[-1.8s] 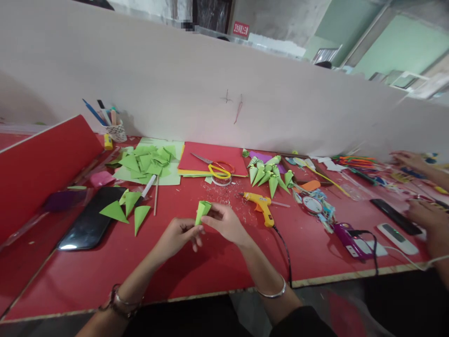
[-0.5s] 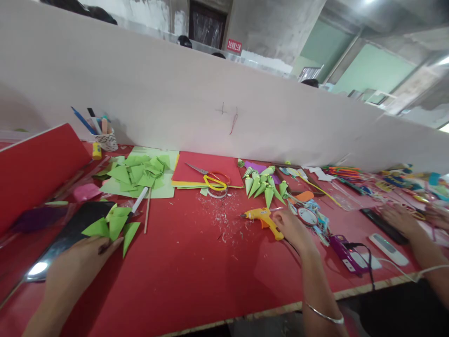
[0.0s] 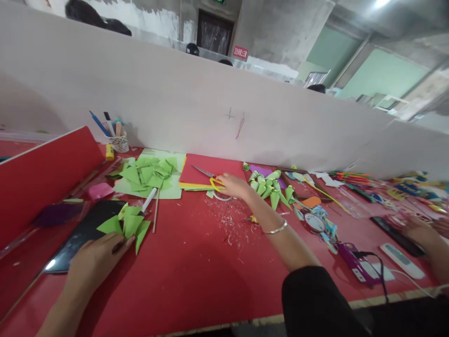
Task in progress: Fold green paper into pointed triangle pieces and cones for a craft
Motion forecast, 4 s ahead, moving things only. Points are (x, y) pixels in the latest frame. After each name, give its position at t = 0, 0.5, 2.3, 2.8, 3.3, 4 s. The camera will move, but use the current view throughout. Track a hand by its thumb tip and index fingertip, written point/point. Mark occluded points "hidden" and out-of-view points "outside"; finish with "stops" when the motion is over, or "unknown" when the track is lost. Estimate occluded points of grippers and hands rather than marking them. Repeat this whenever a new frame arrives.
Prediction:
yellow-handled scissors: (214, 180) (216, 180) (150, 174) (150, 177) (146, 178) (146, 178)
large green paper sheet: hidden hidden hidden (198, 183) (198, 180) (209, 161)
left hand: (130, 239)/(120, 252) (128, 237)/(117, 249) (146, 170)/(148, 170) (157, 173)/(157, 166) (197, 191)/(197, 184) (189, 193)/(189, 179)
right hand: (220, 191)/(216, 182) (219, 184)/(220, 181) (208, 190)/(209, 181) (207, 178)/(201, 174) (210, 189)/(210, 183) (218, 156)/(217, 157)

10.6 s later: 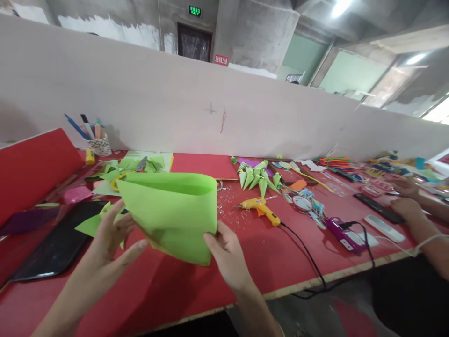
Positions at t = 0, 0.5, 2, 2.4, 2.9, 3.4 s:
large green paper sheet: (175, 215) (159, 256) (182, 266) (183, 264) (187, 238) (189, 238)
left hand: (146, 234)/(133, 199) (156, 234)/(124, 247) unknown
right hand: (205, 234)/(198, 225) (236, 224)/(248, 197) (238, 268)/(228, 270) (227, 280)/(218, 260) (225, 247)/(228, 249) (226, 240)/(221, 235)

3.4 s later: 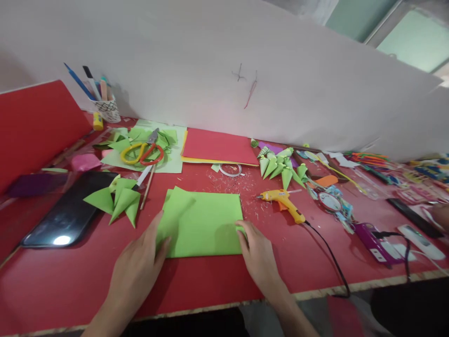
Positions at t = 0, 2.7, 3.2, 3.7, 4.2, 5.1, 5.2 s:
large green paper sheet: (202, 224) (204, 236) (202, 248) (203, 248) (199, 254) (199, 250) (199, 250)
right hand: (242, 231)/(237, 224) (252, 225)/(251, 208) (244, 236)/(245, 222) (240, 234)/(242, 214) (240, 234)/(245, 211) (251, 211)/(251, 220) (250, 211)/(252, 220)

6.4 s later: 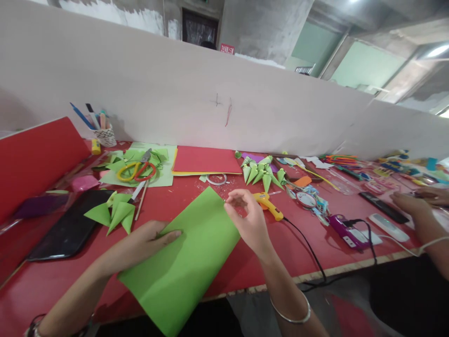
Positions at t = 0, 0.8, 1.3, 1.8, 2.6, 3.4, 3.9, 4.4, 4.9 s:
large green paper sheet: (184, 257) (195, 231) (198, 239) (201, 241) (202, 246) (202, 243) (197, 257) (196, 256) (193, 252)
left hand: (183, 233)/(165, 245) (188, 222)/(184, 235) (190, 218)/(183, 232) (192, 223)/(188, 238) (192, 225)/(187, 241) (191, 227)/(197, 225) (186, 230)/(186, 238) unknown
right hand: (228, 204)/(230, 198) (220, 209)/(216, 203) (219, 214)/(217, 206) (222, 212)/(218, 207) (223, 214)/(218, 210) (222, 214)/(216, 210) (234, 200)/(238, 217) (234, 198)/(243, 214) (234, 195)/(245, 211)

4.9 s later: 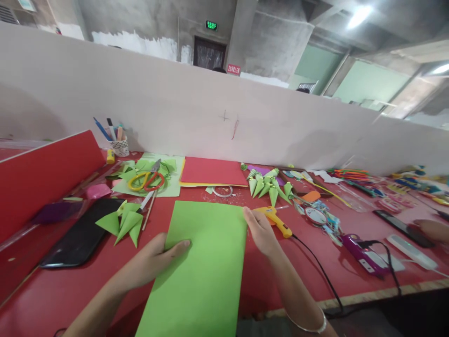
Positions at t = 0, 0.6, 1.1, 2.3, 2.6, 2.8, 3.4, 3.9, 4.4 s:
large green paper sheet: (200, 268) (192, 266) (186, 254) (193, 235) (187, 231) (186, 232) (185, 229) (185, 231) (187, 224)
left hand: (190, 243)/(186, 256) (183, 246)/(186, 254) (180, 229)/(181, 234) (184, 227)/(181, 240) unknown
right hand: (242, 209)/(253, 227) (229, 218)/(243, 235) (221, 217)/(234, 233) (220, 216)/(228, 231) (212, 223)/(214, 241) (211, 224)/(216, 243) (211, 225)/(221, 241) (211, 224)/(223, 238) (211, 223)/(218, 239)

